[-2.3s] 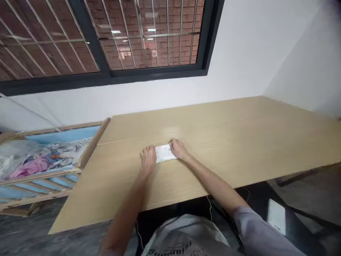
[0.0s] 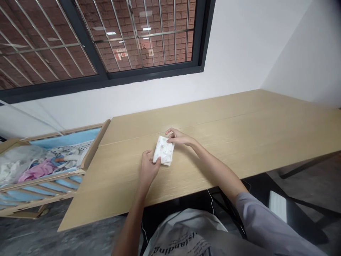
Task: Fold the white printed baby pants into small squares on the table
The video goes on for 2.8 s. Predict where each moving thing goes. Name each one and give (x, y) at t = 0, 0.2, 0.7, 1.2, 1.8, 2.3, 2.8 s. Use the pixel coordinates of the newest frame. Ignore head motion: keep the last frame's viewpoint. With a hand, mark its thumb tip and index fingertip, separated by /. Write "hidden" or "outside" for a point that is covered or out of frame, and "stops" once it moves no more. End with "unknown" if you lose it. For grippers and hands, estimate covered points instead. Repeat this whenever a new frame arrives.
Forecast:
white printed baby pants: (164, 151) (165, 157) stops
left hand: (159, 157)/(151, 151) (162, 164)/(157, 160) (165, 166)/(157, 163) (181, 178)/(172, 171) (180, 177)/(170, 166) (179, 177)/(170, 166) (159, 160)/(154, 165)
right hand: (168, 142)/(166, 135) (165, 149)/(163, 142) (165, 147)/(164, 142) (164, 172)/(155, 166) (165, 162)/(157, 155) (164, 154)/(158, 147) (169, 144)/(167, 144)

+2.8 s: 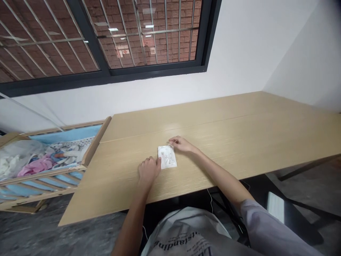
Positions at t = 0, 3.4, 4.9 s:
white printed baby pants: (167, 156) (116, 206) (167, 156)
left hand: (159, 159)/(154, 163) (59, 193)/(47, 185) (152, 133)/(148, 132)
right hand: (169, 143)/(168, 142) (144, 186)/(142, 179) (175, 131)/(174, 130)

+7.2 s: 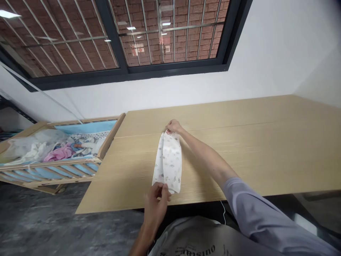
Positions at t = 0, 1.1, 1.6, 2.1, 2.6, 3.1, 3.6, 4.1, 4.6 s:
white printed baby pants: (168, 162) (167, 161) (167, 161) (167, 161) (168, 160) (173, 170) (176, 158) (171, 153) (172, 152)
left hand: (167, 184)/(169, 193) (169, 207)/(165, 190) (168, 205)/(166, 191) (166, 205)/(166, 191) (161, 198)/(165, 191) (163, 210)/(174, 206) (164, 156)/(164, 153) (163, 138)/(165, 136) (178, 174)/(171, 164)
right hand: (167, 130)/(168, 129) (157, 194)/(146, 182) (162, 159)/(156, 150) (166, 138)/(163, 133) (170, 188)/(163, 181) (188, 207)/(177, 206) (181, 154)/(179, 151) (173, 138)/(174, 138) (164, 157)/(157, 149)

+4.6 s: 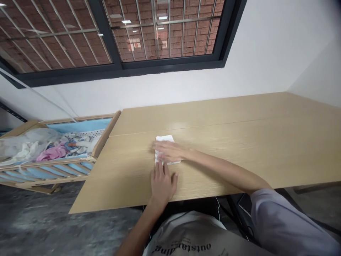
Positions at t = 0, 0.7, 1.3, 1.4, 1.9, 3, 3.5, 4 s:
left hand: (173, 173)/(165, 163) (173, 177)/(166, 166) (164, 172)/(165, 166) (161, 170)/(164, 167) (159, 169)/(162, 169) (160, 147)/(160, 147) (175, 154)/(169, 144) (174, 160)/(163, 146)
right hand: (159, 156)/(151, 148) (158, 149)/(152, 143) (165, 149)/(161, 143) (171, 158)/(168, 154) (179, 164)/(177, 163) (177, 143)/(178, 141) (169, 159)/(165, 146) (175, 158)/(173, 145)

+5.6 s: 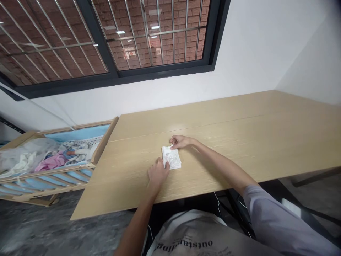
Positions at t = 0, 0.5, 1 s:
left hand: (166, 163)/(163, 163) (184, 177)/(176, 169) (185, 179)/(177, 166)
right hand: (171, 150)/(171, 143) (167, 169)/(156, 160) (170, 160)/(161, 154)

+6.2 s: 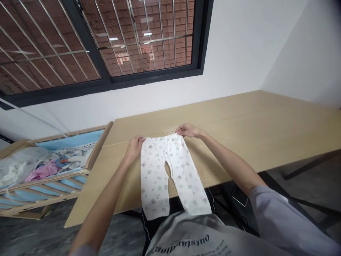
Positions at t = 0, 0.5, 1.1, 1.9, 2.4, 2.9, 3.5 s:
white printed baby pants: (168, 172) (168, 161) (167, 160) (161, 160) (156, 166) stops
left hand: (144, 139)/(145, 140) (152, 136)/(149, 134) (208, 177)/(199, 174) (169, 170)/(170, 178) (147, 185)/(148, 194) (144, 190)/(147, 200) (147, 195)/(145, 195)
right hand: (176, 135)/(176, 134) (175, 132)/(174, 132) (174, 132)/(175, 132) (164, 129)/(165, 127) (146, 138)/(147, 136) (146, 139)/(146, 136) (160, 194)/(161, 187)

